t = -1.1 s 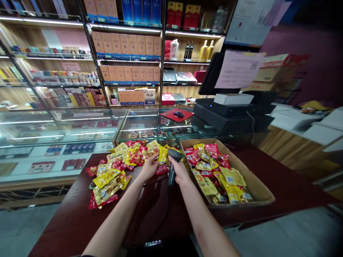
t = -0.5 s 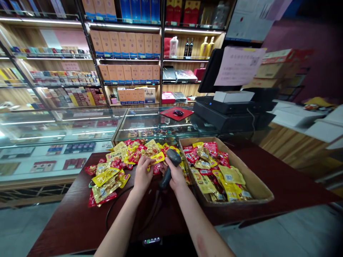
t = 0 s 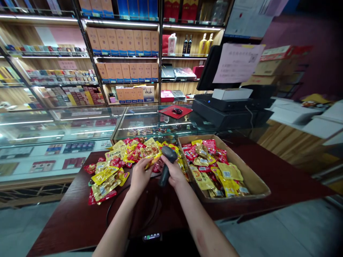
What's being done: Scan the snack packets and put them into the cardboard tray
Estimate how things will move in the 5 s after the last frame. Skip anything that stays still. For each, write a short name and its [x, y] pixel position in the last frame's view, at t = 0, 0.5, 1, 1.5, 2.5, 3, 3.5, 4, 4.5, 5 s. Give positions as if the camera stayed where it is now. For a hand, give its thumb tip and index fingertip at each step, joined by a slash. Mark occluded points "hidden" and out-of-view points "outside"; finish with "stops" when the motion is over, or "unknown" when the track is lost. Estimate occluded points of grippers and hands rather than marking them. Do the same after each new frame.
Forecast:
black handheld barcode scanner: [168, 161] [164, 165] [165, 163] [161, 171] [155, 174] [167, 157] [215, 159] [234, 166] [178, 165] [174, 166]
yellow snack packet: [155, 159] [149, 157] [152, 158] [151, 154] [150, 148] [152, 151] [193, 152] [211, 176] stops
left hand: [152, 166]/[154, 160] [152, 160]/[153, 157] [156, 158]/[155, 158] unknown
right hand: [162, 157]/[163, 157] [154, 164]/[158, 164] [156, 165]/[160, 162] [152, 170]/[155, 170] [146, 175]/[148, 175] [162, 155]/[162, 155] [207, 155]/[207, 154] [227, 160]/[224, 159] [171, 161]/[171, 160] [167, 161]/[168, 161]

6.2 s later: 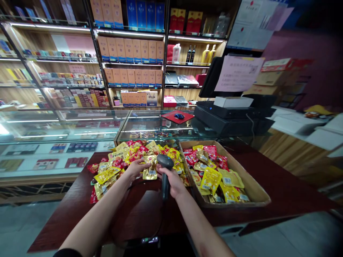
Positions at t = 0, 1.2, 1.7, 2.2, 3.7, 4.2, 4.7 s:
black handheld barcode scanner: [165, 168] [161, 171] [171, 159] [221, 159] [164, 168] [170, 162] [172, 163]
gold foil snack packet: [150, 168] [153, 153] [156, 157] [202, 155] [224, 172] stops
red snack packet: [156, 171] [156, 171] [156, 171] [156, 171] [154, 172] [154, 161] [154, 162]
left hand: [152, 163]/[148, 162] [157, 150]/[150, 151] [161, 153]/[154, 154] [202, 153]/[197, 152] [153, 172]/[149, 165] [146, 170]/[151, 171] [149, 164]/[150, 162]
right hand: [159, 168]/[159, 165] [153, 168]/[156, 170] [167, 160]/[167, 158] [213, 155]/[214, 155] [159, 167]/[160, 166] [164, 158]/[166, 158] [165, 158]/[166, 158]

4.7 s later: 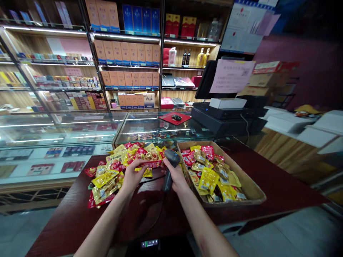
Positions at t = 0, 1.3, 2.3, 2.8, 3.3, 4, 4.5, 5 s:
black handheld barcode scanner: [170, 164] [170, 162] [154, 177] [154, 178] [166, 168] [216, 152] [177, 157] [158, 172]
red snack packet: [153, 163] [159, 156] [154, 155] [151, 157] [154, 157] [186, 148] stops
left hand: [148, 166]/[149, 164] [157, 153]/[157, 155] [154, 152]/[153, 154] [154, 153]/[153, 156] [154, 154]/[153, 155] [196, 142]/[195, 144] [158, 157]/[156, 153] [143, 176]/[145, 166]
right hand: [163, 160]/[165, 160] [162, 160]/[164, 161] [146, 176]/[149, 176] [145, 176]/[148, 179] [158, 167]/[160, 164] [210, 144]/[213, 146] [171, 154]/[171, 153] [152, 170]/[153, 169]

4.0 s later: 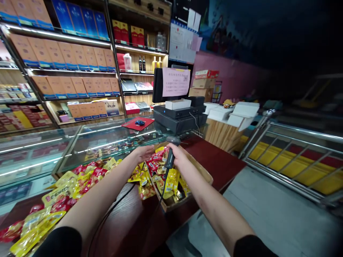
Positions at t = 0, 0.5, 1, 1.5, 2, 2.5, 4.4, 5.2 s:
black handheld barcode scanner: [171, 151] [136, 168] [119, 192] [120, 185] [123, 185] [124, 181] [118, 191] [184, 158]
yellow snack packet: [136, 173] [136, 173] [108, 194] [102, 193] [109, 186] [110, 179] hidden [173, 154]
left hand: [155, 146]/[154, 148] [114, 175]/[114, 169] [101, 204]/[103, 190] [101, 191]/[102, 189] [108, 187]/[107, 183] [108, 181]/[107, 181] unknown
right hand: [166, 145]/[169, 147] [128, 167]/[129, 166] [110, 192]/[113, 190] [110, 188]/[114, 185] [113, 187]/[117, 185] [114, 183]/[118, 181] [106, 193]/[111, 191] [179, 151]/[180, 152]

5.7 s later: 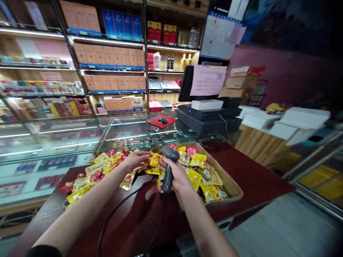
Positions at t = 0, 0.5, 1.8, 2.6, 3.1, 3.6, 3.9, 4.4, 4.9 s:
black handheld barcode scanner: [169, 161] [136, 176] [142, 170] [143, 170] [139, 178] [135, 181] [135, 181] [137, 178] [147, 171]
gold foil snack packet: [128, 181] [127, 179] [130, 179] [132, 174] [129, 157] [128, 157] [129, 156] [130, 160] [159, 158]
left hand: [151, 157]/[151, 155] [128, 182]/[128, 174] [129, 175]/[127, 175] [133, 170]/[132, 166] [132, 161]/[129, 158] [132, 159]/[128, 156] [132, 159]/[128, 157] [132, 160]/[128, 159] [160, 152]/[157, 151]
right hand: [164, 158]/[164, 158] [130, 175]/[132, 174] [137, 170]/[137, 168] [137, 170]/[137, 169] [132, 176]/[134, 180] [125, 180]/[129, 184] [124, 182]/[129, 185] [129, 176]/[132, 178] unknown

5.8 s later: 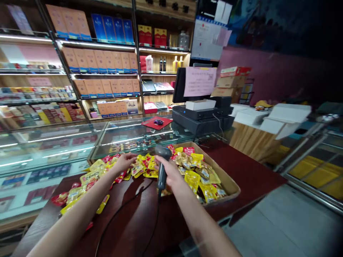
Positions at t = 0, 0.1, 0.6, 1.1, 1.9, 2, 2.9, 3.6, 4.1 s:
black handheld barcode scanner: [162, 161] [153, 166] [146, 171] [144, 176] [148, 181] [148, 179] [149, 166] [129, 191] [129, 193]
pale gold snack packet: hidden hidden [132, 163] [129, 172] [132, 183] [133, 179] [128, 171] [135, 169] [135, 169]
left hand: [139, 159]/[138, 157] [133, 166]/[134, 163] [134, 176]/[135, 166] [126, 175]/[127, 173] [126, 173]/[128, 172] [131, 176]/[133, 175] [128, 170]/[124, 169] [134, 167]/[128, 167] [133, 169]/[126, 169]
right hand: [156, 157]/[158, 157] [147, 163]/[149, 162] [141, 168]/[143, 168] [138, 176]/[139, 173] [138, 181]/[142, 179] [139, 179]/[142, 176] [140, 167]/[144, 165] [119, 191]/[125, 191] [119, 194]/[124, 196]

